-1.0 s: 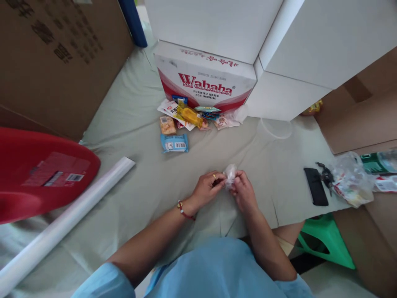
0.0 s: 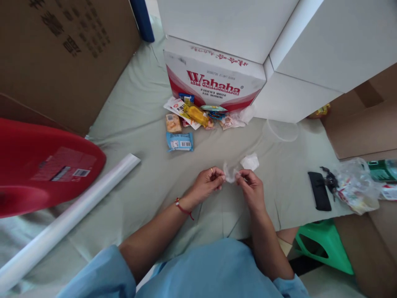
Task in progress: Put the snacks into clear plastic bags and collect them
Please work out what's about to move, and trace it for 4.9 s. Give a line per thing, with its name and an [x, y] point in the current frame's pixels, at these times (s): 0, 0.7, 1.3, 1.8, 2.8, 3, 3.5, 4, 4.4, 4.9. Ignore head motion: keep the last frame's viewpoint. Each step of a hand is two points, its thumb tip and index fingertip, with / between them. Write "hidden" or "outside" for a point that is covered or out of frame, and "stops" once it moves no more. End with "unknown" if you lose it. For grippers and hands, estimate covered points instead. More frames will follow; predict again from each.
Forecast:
clear plastic bag: [230, 175] [231, 186] [234, 192] [220, 177] [245, 187] [245, 195] [234, 198] [233, 206] [231, 196] [230, 197]
left hand: [229, 178]/[223, 179] [220, 175]/[221, 170] [224, 173]/[222, 175] [212, 173]/[209, 168] [206, 152]/[212, 167] [211, 155]/[215, 168] [216, 163]/[214, 169] [228, 178]/[218, 184] [219, 167]/[212, 174] [186, 165]/[184, 169]
right hand: [236, 176]/[236, 176] [250, 184]/[251, 185] [254, 176]/[255, 172] [249, 178]/[247, 177] [286, 185]/[287, 185] [288, 181]/[288, 180] [233, 178]/[230, 175] [225, 186]/[219, 187] [239, 201]/[232, 198] [255, 231]/[250, 233]

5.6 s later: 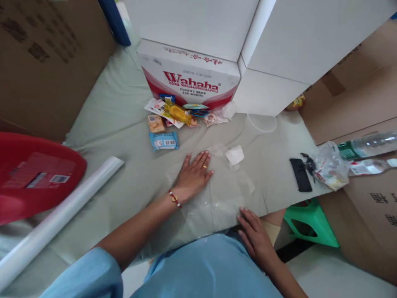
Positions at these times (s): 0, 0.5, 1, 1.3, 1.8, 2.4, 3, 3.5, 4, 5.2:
clear plastic bag: [234, 155] [233, 157] [227, 131] stops
pink snack packet: [192, 123] [192, 123] [192, 123] [192, 123] [192, 123] [192, 123] [214, 142] [211, 185] stops
white snack stick packets: [161, 111] [161, 111] [161, 111] [161, 111] [161, 111] [161, 111] [161, 111] [161, 111] [161, 111] [185, 99]
yellow snack packet: [178, 114] [178, 114] [178, 114] [178, 114] [178, 114] [178, 114] [178, 114] [178, 114] [197, 128] [200, 131]
left hand: [212, 171]/[213, 157] [193, 178]/[194, 164] [183, 181]/[181, 168] [199, 177]/[200, 164] [207, 170]/[209, 156] [193, 172]/[194, 159] stops
right hand: [244, 228]/[238, 217] [237, 152]/[238, 150] [238, 166]/[235, 167] [236, 217]/[230, 205] [229, 185]/[225, 172] [207, 143]/[206, 137] [225, 142]/[230, 144] [220, 159]/[220, 162] [198, 143]/[195, 138] [183, 106]/[187, 105]

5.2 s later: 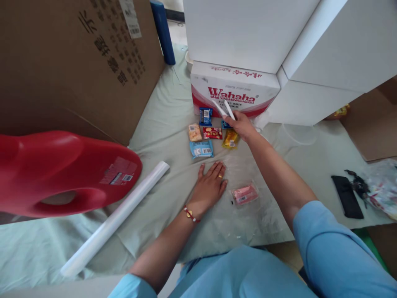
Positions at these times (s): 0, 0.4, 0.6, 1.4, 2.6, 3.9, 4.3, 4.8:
red snack packet: [212, 132] [212, 132] [212, 132] [252, 183] [245, 192] [248, 189] [246, 191] [251, 192]
white snack stick packets: [224, 110] [212, 128] [212, 119] [214, 129] stops
right hand: [223, 116]/[224, 115] [216, 135]/[212, 136] [216, 132]/[214, 132] [256, 186]/[253, 190] [249, 197]/[243, 180] [249, 197]/[247, 181] [249, 196]/[242, 183] [253, 200]/[248, 180]

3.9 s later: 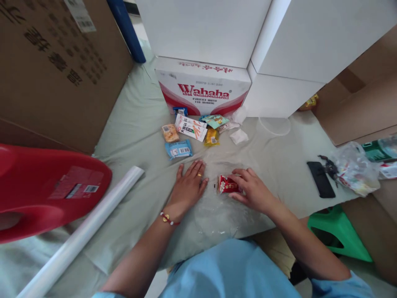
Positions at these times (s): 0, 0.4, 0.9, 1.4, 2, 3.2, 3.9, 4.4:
clear plastic bag: [226, 196] [226, 196] [226, 196] [227, 191] [225, 176] [220, 173] [226, 176] [233, 180]
right hand: [230, 192]/[228, 177] [231, 191]/[223, 179] [234, 194]/[228, 175] [263, 216]/[258, 214] [252, 169]/[249, 171] [229, 159]/[225, 156] [230, 188]/[220, 186] [230, 190]/[221, 193]

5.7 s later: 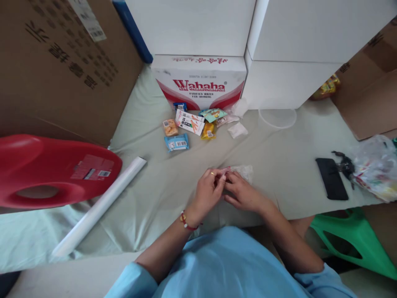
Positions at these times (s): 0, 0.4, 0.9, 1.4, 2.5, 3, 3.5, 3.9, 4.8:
clear plastic bag: [231, 173] [228, 172] [224, 174] [217, 167] hidden [266, 118] stops
clear plastic bag: [238, 130] [238, 130] [238, 130] [238, 130] [238, 130] [238, 130] [238, 130] [225, 162] [226, 174]
red snack packet: [222, 173] [222, 171] [221, 173] [217, 168] hidden [267, 117] [263, 117] stops
left hand: [223, 177]/[225, 178] [222, 187]/[230, 172] [224, 190]/[230, 177] [200, 193]/[209, 194] [222, 173]/[222, 164] [223, 176]/[224, 166] [221, 180]/[223, 171] [214, 169]/[211, 165] [220, 176]/[219, 178]
right hand: [222, 195]/[215, 187] [241, 175]/[243, 164] [236, 169]/[237, 172] [205, 179]/[208, 168] unknown

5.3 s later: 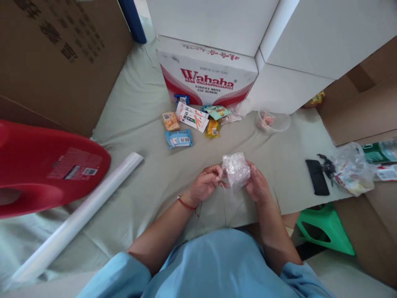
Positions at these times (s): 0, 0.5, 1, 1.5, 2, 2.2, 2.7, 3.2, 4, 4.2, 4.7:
clear plastic bag: [236, 170] [231, 175] [234, 174] [235, 184] [232, 189] [231, 188] [232, 189] [234, 186] [229, 187] [232, 187] [227, 182]
left hand: [220, 179]/[218, 178] [220, 178]/[215, 178] [222, 163]/[218, 169] [222, 169]/[232, 164] [222, 172]/[232, 163] [225, 174]/[235, 165] [225, 173]/[234, 167] [221, 168]/[230, 163] [216, 158]/[219, 156] [216, 158]/[220, 157] [214, 157]/[217, 155]
right hand: [250, 166]/[243, 164] [242, 168]/[240, 166] [243, 171]/[245, 172] [257, 172]/[244, 160] [245, 181]/[243, 165] [241, 187]/[239, 163] [241, 183]/[238, 175] [254, 181]/[253, 180] [248, 189]/[245, 180] [253, 185]/[248, 178] [250, 165]/[252, 174]

